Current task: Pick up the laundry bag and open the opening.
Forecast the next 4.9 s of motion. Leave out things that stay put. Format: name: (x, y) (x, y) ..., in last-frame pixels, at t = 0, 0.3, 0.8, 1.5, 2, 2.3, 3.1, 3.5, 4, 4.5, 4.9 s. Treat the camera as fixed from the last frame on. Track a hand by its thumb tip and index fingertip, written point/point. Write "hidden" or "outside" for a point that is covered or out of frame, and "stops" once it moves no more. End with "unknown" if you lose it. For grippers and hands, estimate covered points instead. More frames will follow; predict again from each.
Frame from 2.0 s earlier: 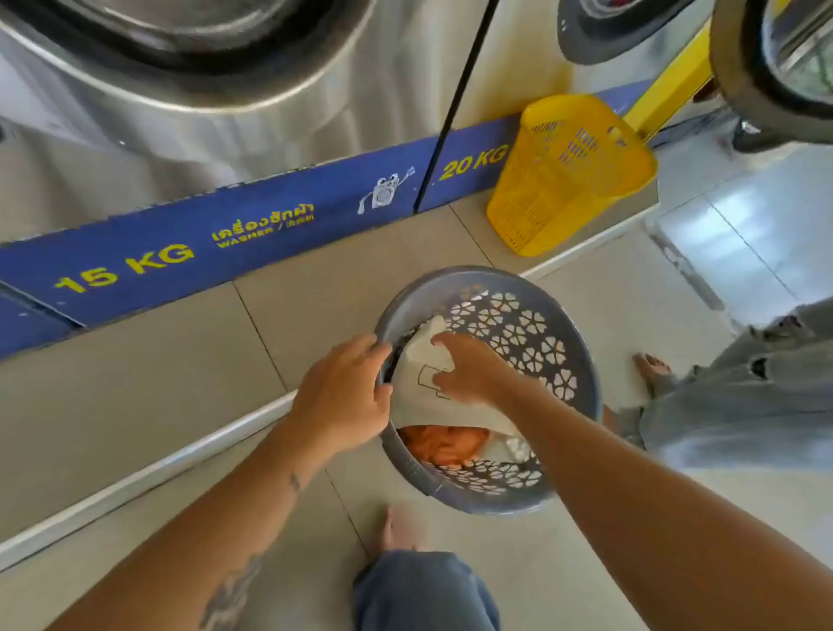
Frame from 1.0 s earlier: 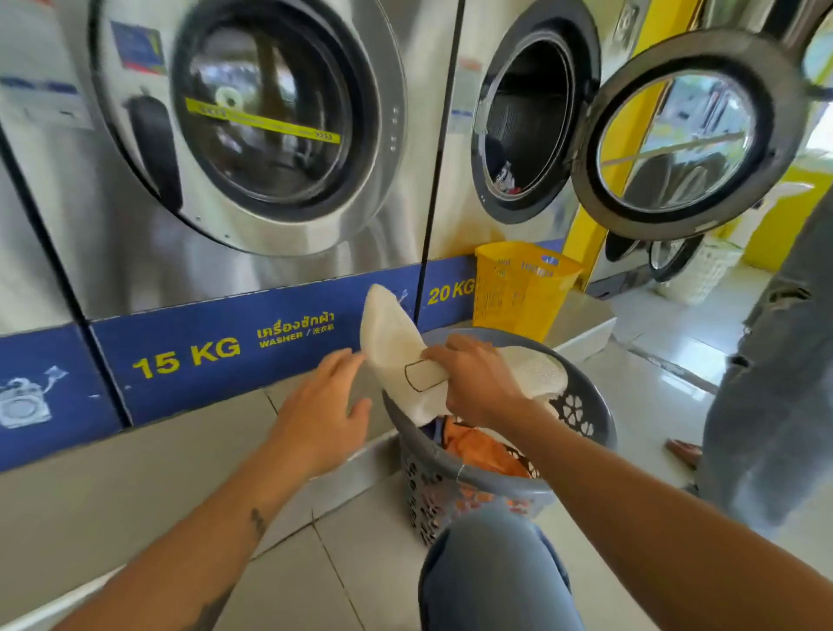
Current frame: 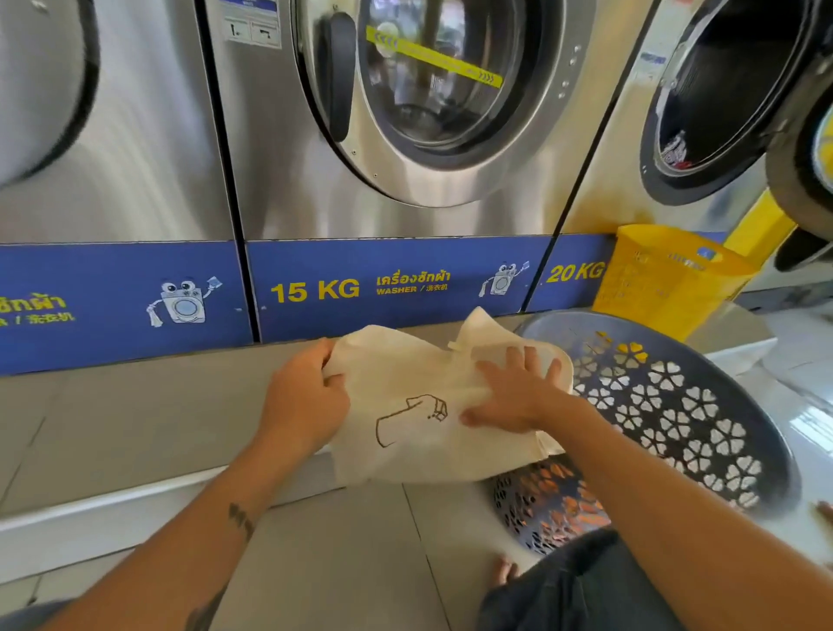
cream mesh laundry bag: (429, 403) (427, 408) (425, 442) (361, 521) (396, 533) (410, 546) (391, 567) (384, 556) (398, 536) (400, 499) (475, 466)
left hand: (334, 371)/(347, 365) (320, 433)/(330, 374) (338, 424)/(338, 401) (358, 408)/(363, 406) (371, 410)/(362, 413) (362, 449)/(349, 424) (381, 495)/(379, 465) (389, 502)/(388, 464) (387, 455)/(390, 423) (393, 408)/(428, 392) (445, 373)/(481, 334)
right hand: (460, 416)/(476, 354) (458, 386)/(486, 315) (437, 391)/(457, 324) (410, 413)/(418, 387) (405, 442)/(407, 394) (383, 485)/(385, 436) (390, 496)/(404, 463) (403, 465)/(408, 438) (414, 440)/(416, 405) (443, 416)/(448, 388) (505, 404)/(497, 347)

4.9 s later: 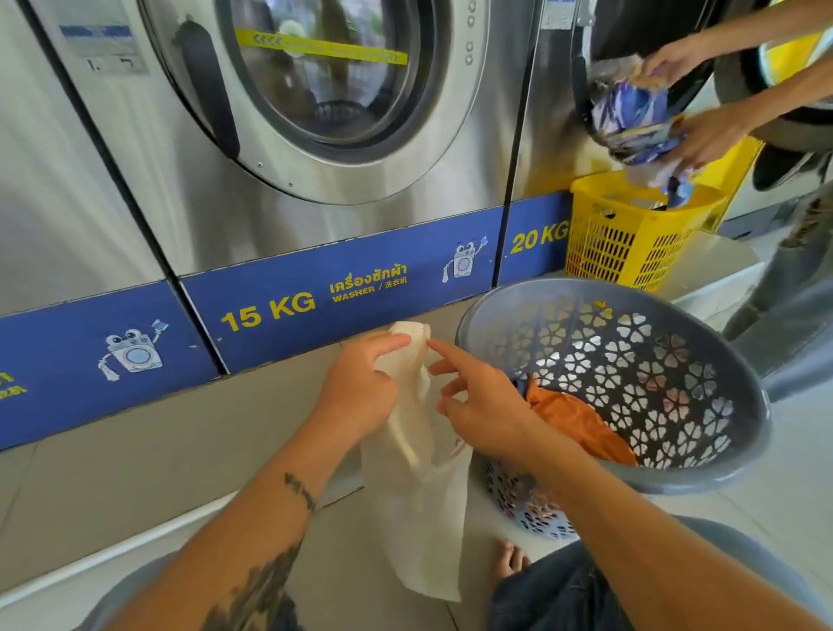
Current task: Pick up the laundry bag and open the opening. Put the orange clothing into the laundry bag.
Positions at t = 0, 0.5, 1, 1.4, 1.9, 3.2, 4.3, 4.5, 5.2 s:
cream mesh laundry bag: (416, 468) (424, 443) (426, 425) (426, 419) (386, 447) (376, 468) (376, 498) (377, 501) (327, 615)
orange clothing: (575, 423) (575, 423) (569, 427) (557, 433) (454, 344) (447, 400) (427, 427) (416, 421) (345, 552)
left hand: (369, 379)/(404, 331) (423, 353)/(429, 319) (418, 357)/(432, 328) (415, 344)/(427, 307) (374, 336)/(390, 294) (372, 357)/(389, 318) (349, 417)/(369, 378) (341, 418)/(356, 375) (311, 511)/(336, 462)
right hand: (442, 398)/(424, 341) (514, 377)/(498, 350) (548, 499)/(532, 429) (537, 425)/(529, 405) (468, 347)/(468, 335) (462, 417)/(471, 351) (450, 436)/(434, 382) (454, 427)/(440, 412) (360, 561)/(348, 533)

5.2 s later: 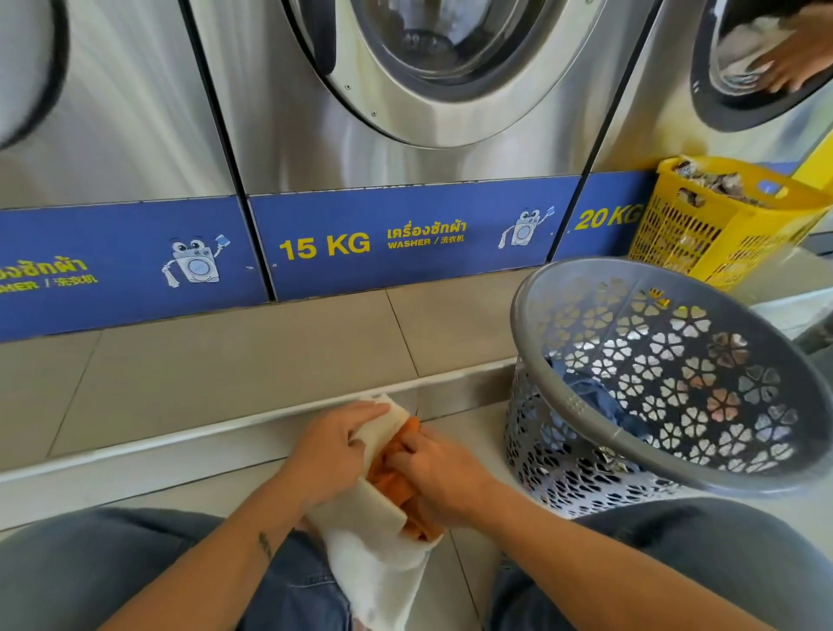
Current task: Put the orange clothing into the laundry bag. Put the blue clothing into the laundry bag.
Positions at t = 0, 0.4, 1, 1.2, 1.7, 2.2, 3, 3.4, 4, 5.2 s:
cream mesh laundry bag: (367, 533) (352, 479) (356, 478) (375, 494) (381, 495) (400, 507) (412, 513) (413, 512) (433, 501) (448, 441)
orange clothing: (397, 481) (399, 448) (405, 455) (393, 440) (441, 451) stops
blue clothing: (596, 401) (596, 401) (596, 401) (596, 401) (596, 401) (596, 401) (596, 401) (596, 401) (596, 401) (572, 385)
left hand: (360, 439)/(388, 400) (356, 406)/(383, 363) (364, 397)/(385, 353) (358, 399)/(382, 357) (333, 399)/(361, 362) (382, 423)/(423, 407) (376, 436)/(398, 432) (373, 436)/(398, 417) (413, 393)/(440, 376) (426, 394)/(449, 347)
right hand: (397, 493)/(388, 467) (410, 502)/(369, 464) (403, 476)/(397, 455) (376, 467)/(376, 443) (439, 509)/(429, 465) (452, 468)/(440, 444) (460, 460)/(447, 445) (466, 461)/(456, 435) (476, 450)/(458, 421) (538, 412)/(537, 407)

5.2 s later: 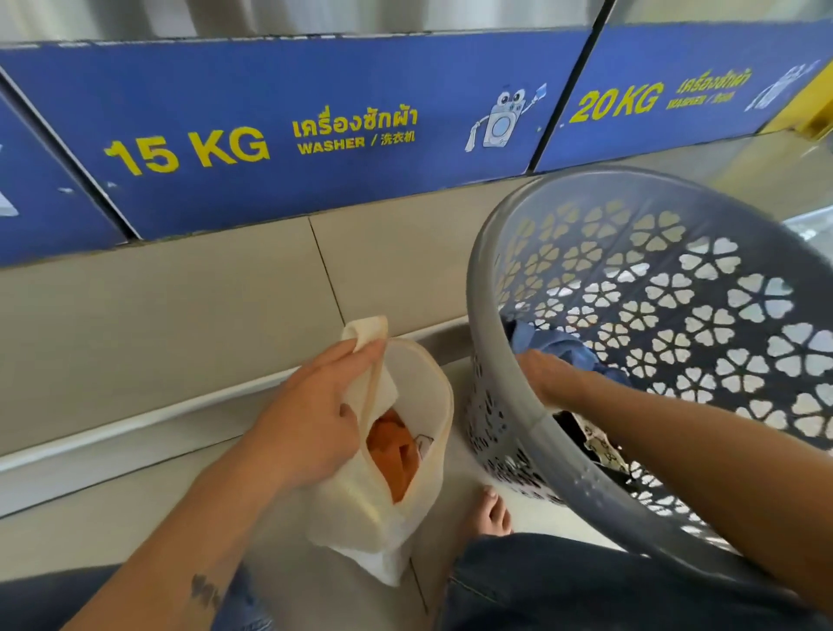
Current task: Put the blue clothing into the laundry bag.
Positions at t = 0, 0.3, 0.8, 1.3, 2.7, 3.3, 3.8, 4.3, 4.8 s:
cream mesh laundry bag: (377, 481) (373, 511) (352, 555) (352, 557) (333, 569) (272, 594) (255, 586) (276, 583) (283, 571)
blue clothing: (557, 351) (545, 352) (462, 387) (450, 376) (432, 472) (312, 460) (312, 488) (307, 515) (303, 469)
left hand: (345, 404)/(380, 327) (333, 413)/(370, 342) (267, 447)/(295, 380) (276, 446)/(297, 379) (274, 447)/(298, 382) (212, 475)/(256, 407) (214, 466)/(269, 414) (236, 492)/(285, 438) (120, 480)/(171, 402)
right hand: (511, 389)/(509, 379) (534, 332)/(538, 332) (432, 437)/(443, 389) (462, 440)/(509, 352) (489, 421)/(469, 352) (302, 512)/(292, 469) (304, 502)/(306, 434) (295, 467)/(285, 442) (367, 490)/(369, 434)

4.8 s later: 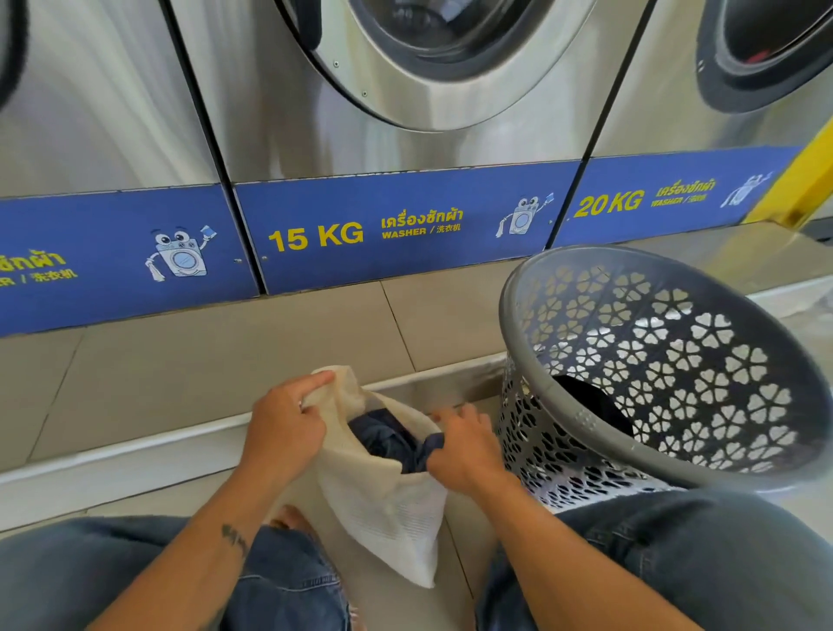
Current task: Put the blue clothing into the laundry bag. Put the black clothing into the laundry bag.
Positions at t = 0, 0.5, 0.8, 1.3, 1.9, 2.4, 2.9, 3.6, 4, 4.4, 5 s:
cream mesh laundry bag: (384, 494) (376, 520) (368, 519) (386, 496) (411, 506) (466, 469) (485, 437) (468, 438) (491, 422) (454, 443) (413, 484)
blue clothing: (391, 440) (384, 471) (383, 477) (411, 448) stops
black clothing with patterned trim: (592, 403) (592, 403) (592, 403) (592, 403) (592, 403) (592, 403) (581, 433) (570, 408) (585, 317) (520, 312) (495, 320)
left hand: (304, 409)/(332, 368) (327, 444)/(365, 409) (345, 439)/(382, 406) (324, 413)/(353, 379) (377, 434)/(384, 388) (446, 402)/(457, 357) (473, 374)/(479, 343) (448, 380)/(476, 359) (461, 336)/(499, 306) (432, 375)/(458, 320) (383, 444)/(377, 394)
right hand: (436, 455)/(435, 421) (419, 474)/(408, 462) (394, 472)/(379, 488) (438, 461)/(439, 448) (473, 467)/(458, 448) (582, 360)/(569, 325) (545, 416)/(527, 368) (557, 388)/(536, 384) (620, 319)/(596, 295) (515, 340)/(509, 312) (517, 371)/(490, 324)

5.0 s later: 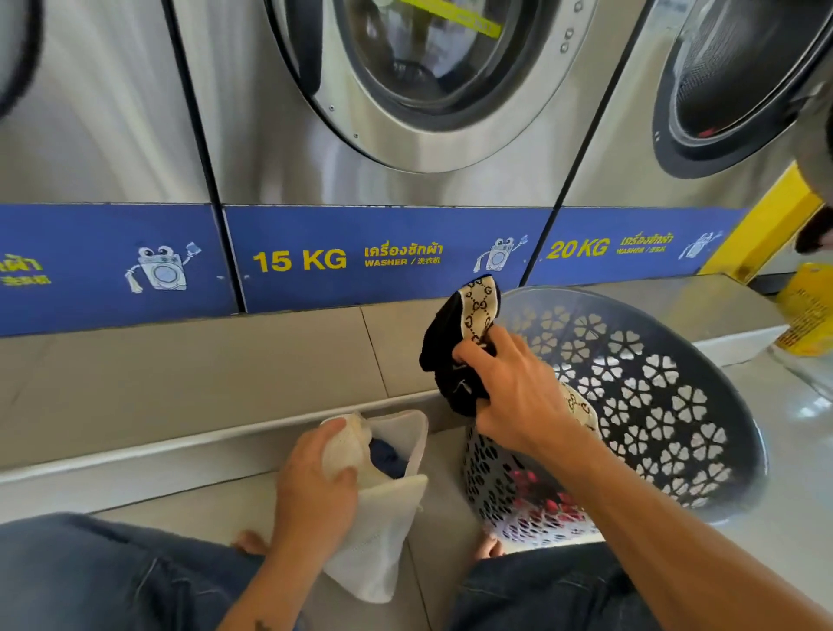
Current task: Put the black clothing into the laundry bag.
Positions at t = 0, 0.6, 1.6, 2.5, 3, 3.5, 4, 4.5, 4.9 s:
cream mesh laundry bag: (375, 507) (345, 518) (347, 518) (347, 531) (339, 533) (302, 536) (293, 524) (293, 516) (296, 525)
black clothing with patterned trim: (462, 351) (398, 424) (455, 445) (417, 444) (398, 433) (357, 467) (348, 502) (337, 513) (329, 520)
left hand: (349, 466)/(346, 417) (307, 468)/(304, 414) (320, 482)/(327, 417) (309, 486)/(317, 421) (307, 476)/(309, 412) (261, 478)/(270, 406) (257, 475)/(288, 418) (278, 504)/(305, 441) (257, 487)/(285, 419)
right hand: (480, 401)/(457, 355) (359, 421)/(340, 377) (381, 452)/(379, 409) (474, 410)/(456, 379) (403, 411)/(390, 374) (296, 466)/(297, 433) (330, 462)/(324, 430) (349, 489)/(338, 463) (306, 508)/(300, 474)

